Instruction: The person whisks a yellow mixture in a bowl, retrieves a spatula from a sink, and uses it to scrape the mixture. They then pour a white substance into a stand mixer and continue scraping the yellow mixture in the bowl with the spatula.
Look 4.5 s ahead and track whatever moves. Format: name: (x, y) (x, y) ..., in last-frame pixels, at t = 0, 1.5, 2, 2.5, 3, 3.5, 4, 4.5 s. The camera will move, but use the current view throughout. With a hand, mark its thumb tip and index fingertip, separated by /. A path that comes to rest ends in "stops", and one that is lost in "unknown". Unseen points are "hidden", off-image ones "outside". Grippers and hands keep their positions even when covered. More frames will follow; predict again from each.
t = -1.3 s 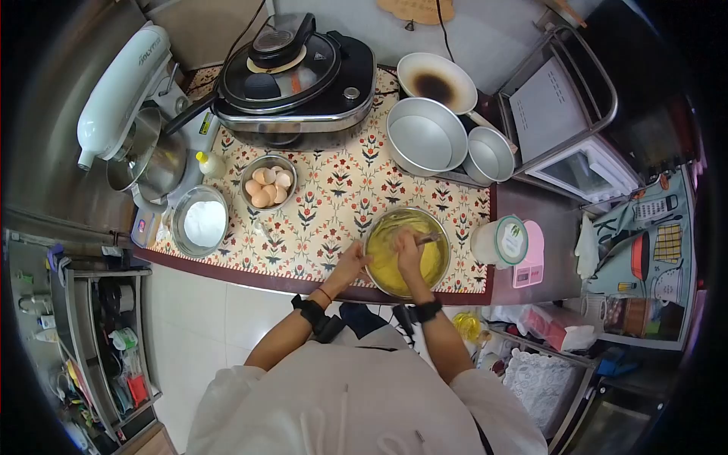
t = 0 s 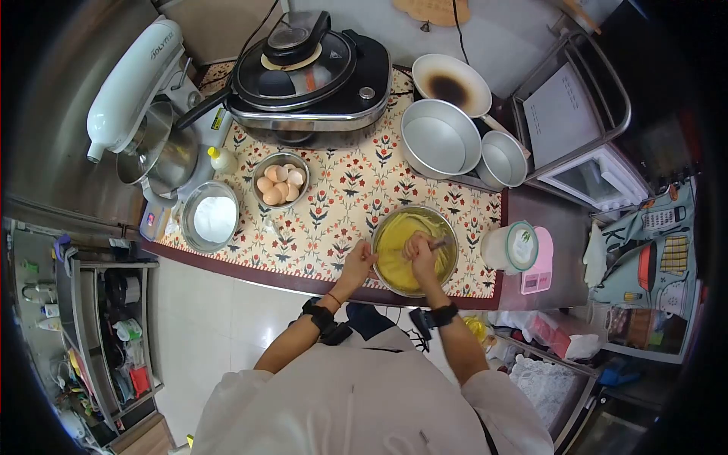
metal whisk: (423, 247) (424, 248) (442, 255) (451, 254) (472, 247) (463, 240) (469, 233) (417, 239)
left hand: (377, 253)/(372, 251) (385, 260)/(382, 238) (385, 260)/(381, 237) (384, 261)/(380, 238) (384, 262)/(380, 238) (376, 250)/(377, 230) (374, 254)/(368, 235) (373, 252)/(367, 230)
right hand: (414, 235)/(417, 250) (420, 238)/(420, 247) (440, 238)/(441, 251) (453, 236)/(451, 249) (476, 228)/(471, 242) (464, 223)/(464, 238) (475, 218)/(470, 231) (418, 227)/(413, 240)

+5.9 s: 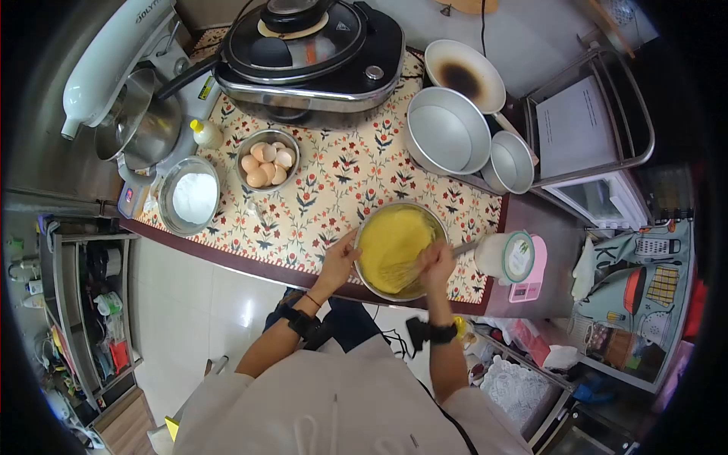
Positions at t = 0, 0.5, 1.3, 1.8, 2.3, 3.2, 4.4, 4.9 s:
metal whisk: (431, 262) (444, 235) (449, 238) (428, 242) (402, 246) (411, 250) (427, 246) (420, 251)
left hand: (362, 252)/(356, 229) (360, 253)/(357, 230) (359, 253)/(355, 230) (360, 251)/(356, 229) (352, 242)/(348, 220) (361, 225)/(356, 217) (372, 252)/(365, 249) (368, 215)/(363, 215)
right hand: (445, 239)/(437, 256) (458, 218)/(449, 234) (462, 226)/(452, 236) (440, 228)/(428, 237) (405, 225)/(404, 239) (422, 232)/(415, 246) (433, 234)/(426, 247) (428, 235)/(426, 249)

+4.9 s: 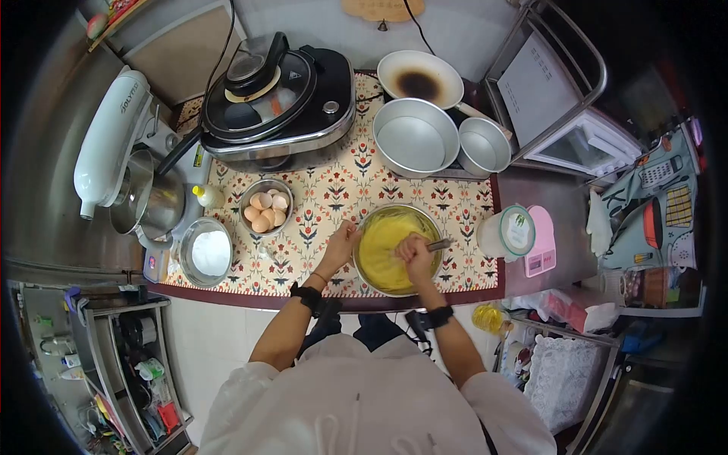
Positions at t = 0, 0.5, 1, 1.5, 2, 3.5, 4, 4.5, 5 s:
metal whisk: (414, 250) (424, 257) (440, 252) (429, 221) (410, 216) (449, 244) (455, 240) (442, 238) (406, 249)
left hand: (360, 231)/(356, 233) (368, 265)/(362, 270) (364, 249)/(358, 251) (370, 262)/(362, 264) (370, 261)/(362, 263) (370, 263)/(363, 265) (367, 262)/(360, 265) stops
right hand: (418, 234)/(418, 247) (423, 240)/(425, 250) (442, 232)/(442, 245) (424, 209)/(422, 223) (402, 207)/(401, 217) (448, 224)/(450, 238) (464, 222)/(462, 235) (446, 220)/(449, 236) (412, 251)/(417, 253)

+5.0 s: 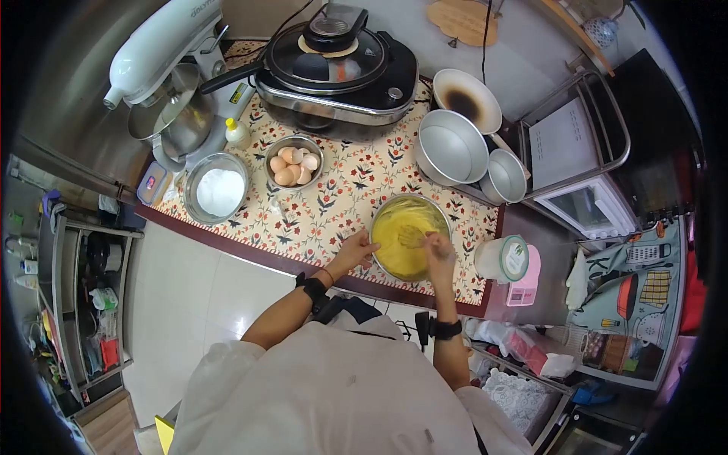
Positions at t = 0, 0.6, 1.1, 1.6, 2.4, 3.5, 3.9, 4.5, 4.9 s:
metal whisk: (428, 240) (474, 271) (466, 261) (454, 253) (469, 245) (419, 249) (416, 265) (443, 260) (418, 272)
right hand: (434, 243)/(436, 246) (495, 275)/(485, 271) (467, 254)/(460, 253) (454, 246)/(448, 248) (483, 237)/(473, 239) (431, 237)/(427, 239) (419, 262)/(413, 263) (441, 259)/(436, 259) (417, 268)/(415, 267)

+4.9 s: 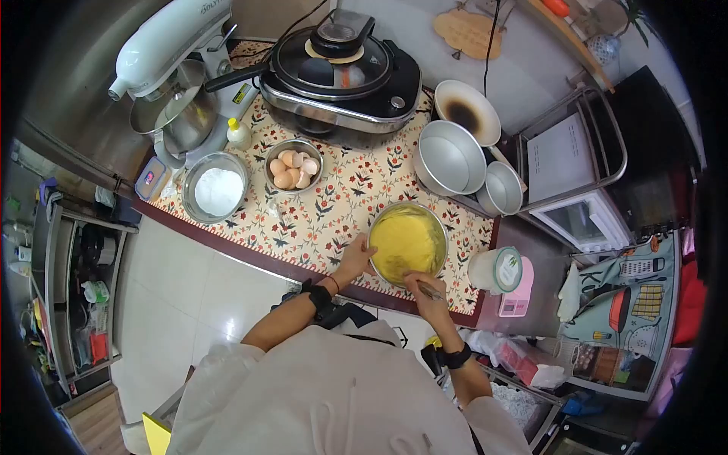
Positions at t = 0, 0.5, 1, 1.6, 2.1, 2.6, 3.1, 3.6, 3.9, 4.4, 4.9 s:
metal whisk: (413, 280) (435, 257) (436, 244) (440, 251) (439, 255) (447, 270) (438, 270) (413, 278) (419, 273) (425, 274) (408, 275)
steel bowl of yellow batter: (407, 243) (408, 245) (409, 244) (411, 244) (410, 244) (407, 252) (407, 255) stops
left hand: (376, 246)/(365, 247) (376, 247)/(366, 249) (377, 246)/(367, 247) (380, 247)/(371, 248) (377, 247)/(370, 248) (373, 235)/(367, 234) (375, 244)/(376, 224) (373, 247)/(374, 228) stops
right hand: (413, 276)/(410, 274) (434, 255)/(428, 255) (436, 246)/(432, 246) (437, 253)/(435, 251) (438, 256)/(439, 252) (471, 285)/(471, 280) (438, 272)/(440, 261) (411, 282)/(414, 281) (419, 279)/(424, 276) (419, 271)/(423, 265) (405, 275)/(407, 272)

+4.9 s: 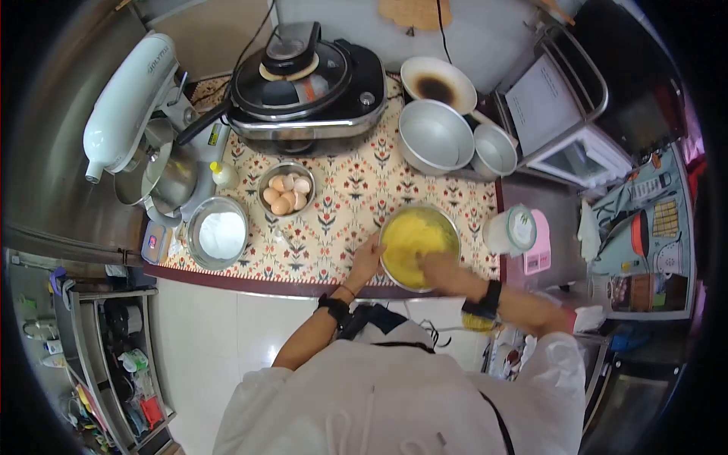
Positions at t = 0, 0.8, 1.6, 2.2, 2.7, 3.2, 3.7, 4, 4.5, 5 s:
metal whisk: (425, 263) (421, 239) (425, 261) (427, 268) (423, 236) (430, 260) (427, 245) (426, 240) (436, 240) (423, 256)
steel bowl of yellow batter: (420, 247) (415, 242) (414, 244) (412, 246) (413, 242) (411, 237) stops
left hand: (384, 248)/(381, 232) (381, 242)/(379, 226) (377, 246)/(376, 229) (377, 244)/(373, 227) (379, 242)/(375, 227) (376, 249)/(368, 234) (372, 242)/(364, 226) stops
right hand: (423, 264)/(424, 260) (421, 249)/(421, 240) (422, 265)/(422, 259) (427, 270)/(427, 266) (423, 244)/(421, 231) (431, 265)/(431, 259) (423, 252)/(425, 247) (424, 248)/(425, 244) (440, 251)/(439, 249) (427, 269)/(431, 265)

